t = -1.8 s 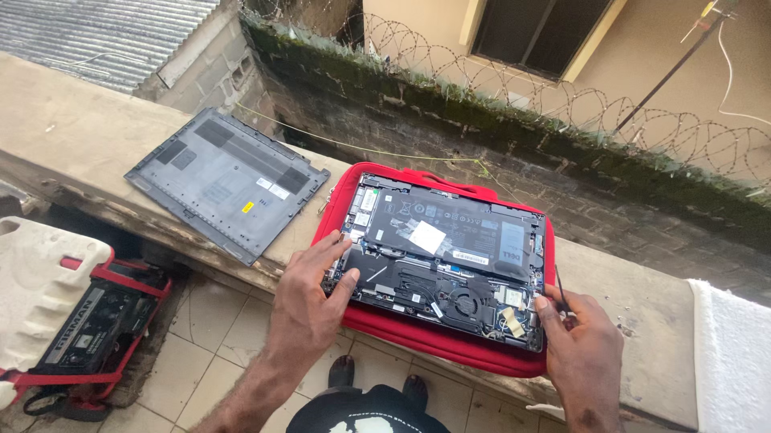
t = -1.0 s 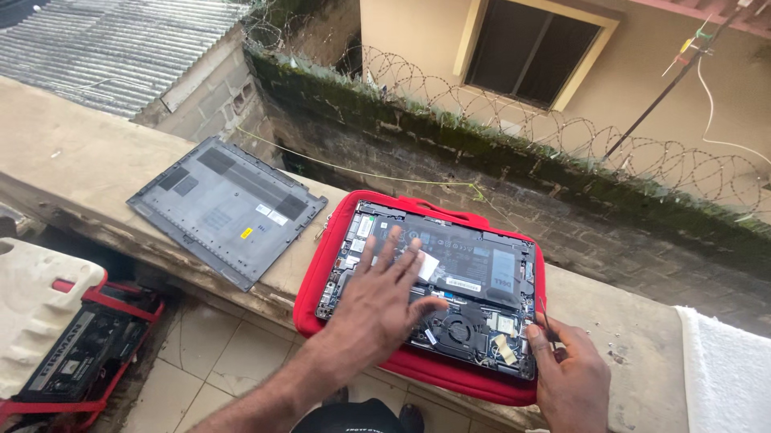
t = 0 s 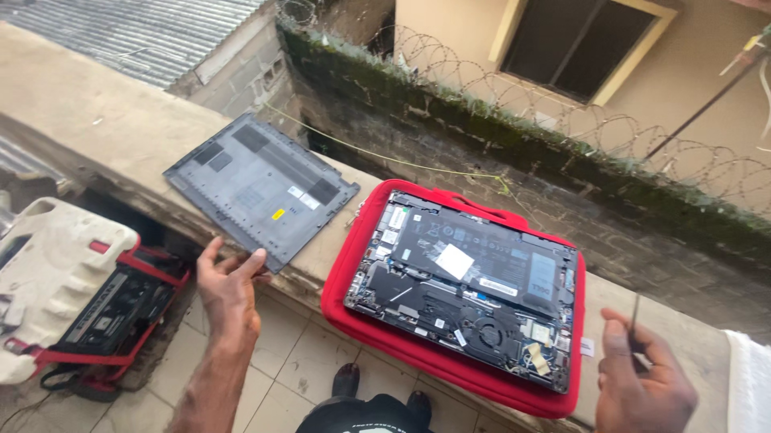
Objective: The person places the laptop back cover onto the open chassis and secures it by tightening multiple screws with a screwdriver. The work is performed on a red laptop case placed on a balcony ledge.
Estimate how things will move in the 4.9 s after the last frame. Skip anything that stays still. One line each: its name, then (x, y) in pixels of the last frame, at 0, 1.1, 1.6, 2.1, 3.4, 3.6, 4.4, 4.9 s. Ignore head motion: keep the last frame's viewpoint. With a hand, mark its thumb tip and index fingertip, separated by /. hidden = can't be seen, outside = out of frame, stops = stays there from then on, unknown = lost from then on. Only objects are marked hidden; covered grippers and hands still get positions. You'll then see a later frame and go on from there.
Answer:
dark gray laptop back cover: (261, 190) (317, 150) (503, 175) (612, 251) outside outside (492, 222) (492, 230)
small thin screwdriver: (634, 334) (511, 225) (644, 258) (729, 399) hidden hidden (620, 306) (635, 308)
left hand: (262, 253)/(222, 236) (268, 239)/(259, 200) (419, 248)/(401, 200) (524, 327)/(574, 313) outside outside (395, 220)/(400, 212) (387, 204)/(396, 211)
right hand: (611, 325)/(611, 317) (479, 213)/(477, 206) (603, 256)/(592, 242) (689, 381)/(666, 356) (736, 291)/(757, 259) (748, 329)/(765, 294) (583, 308)/(588, 288) (606, 309)/(600, 286)

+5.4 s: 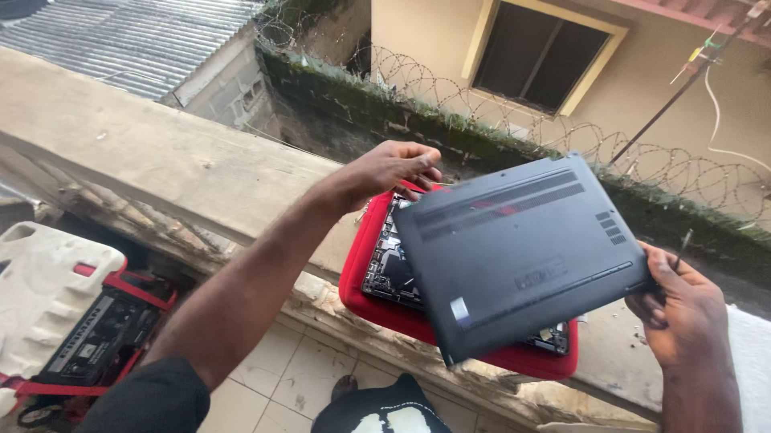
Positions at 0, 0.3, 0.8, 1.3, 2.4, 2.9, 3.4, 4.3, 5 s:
dark gray laptop back cover: (520, 256) (474, 267) (477, 157) (476, 193) (459, 259) (454, 252) (454, 254) (452, 249) (460, 252)
small thin screwdriver: (679, 255) (615, 205) (599, 213) (595, 260) (580, 278) (570, 277) (572, 292) (577, 328) (557, 315)
left hand: (433, 150)/(440, 165) (455, 176)/(454, 200) (401, 124)/(412, 137) (415, 199)/(423, 205) (358, 261)/(356, 263) (361, 263)/(354, 258) (370, 266)/(376, 215) (514, 333)/(535, 312) (488, 319)/(509, 293)
right hand: (660, 250)/(628, 245) (598, 203)/(574, 209) (595, 217)/(569, 226) (566, 257)/(567, 239) (542, 284)/(557, 265) (537, 283)/(555, 266) (541, 302)/(551, 286) (549, 343)/(552, 330) (548, 338)/(546, 310)

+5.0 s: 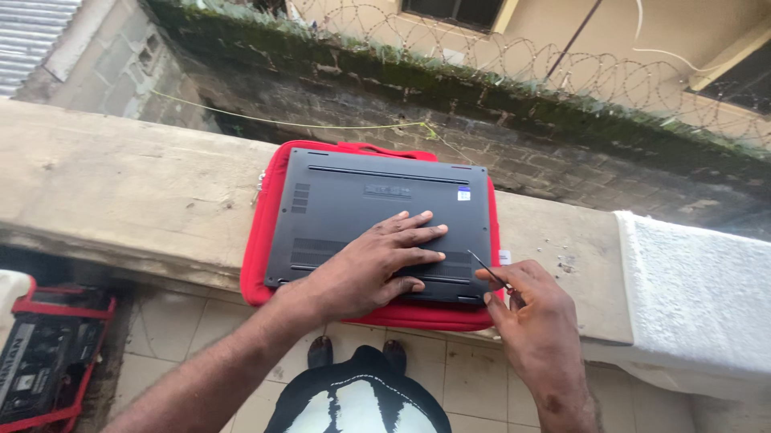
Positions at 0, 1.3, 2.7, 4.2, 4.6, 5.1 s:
dark gray laptop back cover: (385, 224) (403, 228) (393, 232) (388, 232) (386, 231) (397, 235)
small thin screwdriver: (493, 275) (448, 285) (471, 192) (499, 265) (500, 269) (454, 243)
left hand: (421, 292)/(442, 260) (290, 265)/(280, 236) (294, 245)/(280, 217) stops
right hand: (485, 300)/(481, 271) (441, 298)/(447, 278) (468, 199)/(482, 175) (485, 303)/(490, 264) (480, 295)/(487, 263) (459, 257)/(454, 233)

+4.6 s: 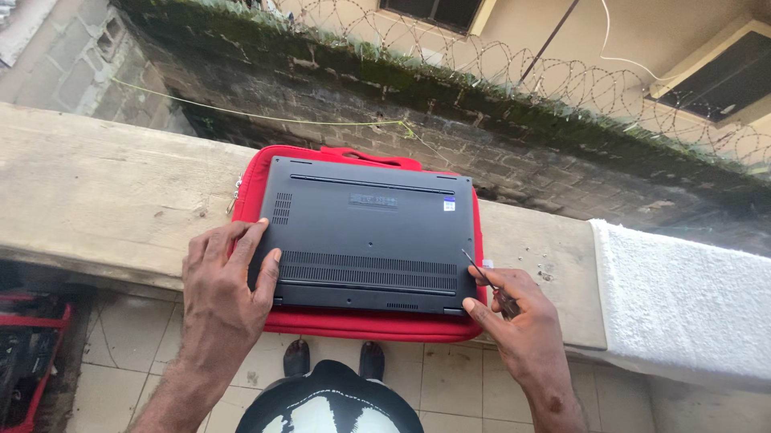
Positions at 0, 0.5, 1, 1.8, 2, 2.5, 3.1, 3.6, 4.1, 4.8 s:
dark gray laptop back cover: (371, 237) (382, 241) (394, 238) stops
small thin screwdriver: (487, 279) (442, 254) (291, 205) (304, 204) (292, 208) (266, 212) (265, 219) stops
left hand: (277, 259)/(264, 225) (278, 258)/(264, 226) (274, 257)/(273, 239) (276, 250)/(271, 219) (280, 256)/(271, 221) (271, 271)/(247, 231) (279, 276)/(257, 224) (286, 272)/(261, 225) stops
right hand: (467, 305)/(474, 272) (447, 268)/(443, 243) (312, 214)/(297, 202) (325, 215)/(313, 201) (310, 207)/(299, 200) (302, 207)/(275, 199) (290, 216)/(272, 206) (288, 220)/(270, 205) (293, 223)/(274, 207) (291, 224)/(262, 201)

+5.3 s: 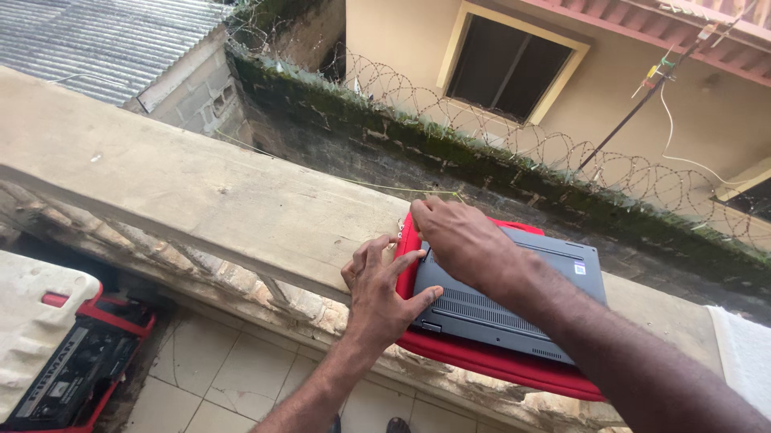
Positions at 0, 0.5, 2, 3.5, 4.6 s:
small thin screwdriver: (428, 250) (429, 251) hidden hidden (448, 231)
right hand: (430, 226)/(428, 222) (438, 230)/(427, 217) (429, 230)/(419, 208) (422, 228)/(424, 217) (457, 237)/(451, 237)

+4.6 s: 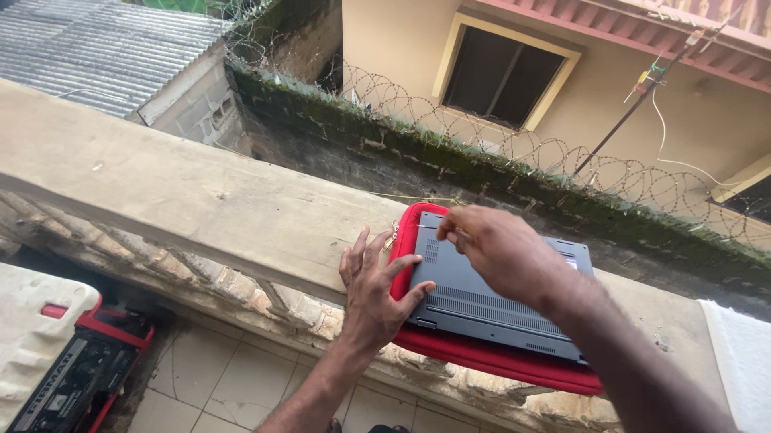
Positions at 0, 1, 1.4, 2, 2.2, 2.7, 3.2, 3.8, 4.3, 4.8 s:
small thin screwdriver: (438, 229) (460, 267) (490, 272) (696, 351) (703, 359) (673, 338) (633, 350) (603, 341) (604, 337) (600, 335)
left hand: (435, 290)/(419, 260) (422, 298)/(414, 264) (490, 338)/(482, 293) (576, 357)/(590, 327) (594, 359)/(596, 332) (599, 355)/(604, 337) (600, 347)/(596, 331) (595, 346)/(593, 329) (588, 345)/(587, 328) (587, 346)/(587, 327)
right hand: (447, 234)/(442, 235) (469, 292)/(461, 278) (499, 305)/(491, 284) (699, 375)/(688, 357) (697, 378)/(691, 364) (667, 358)/(667, 353) (630, 366)/(625, 363) (599, 358)/(594, 358) stops

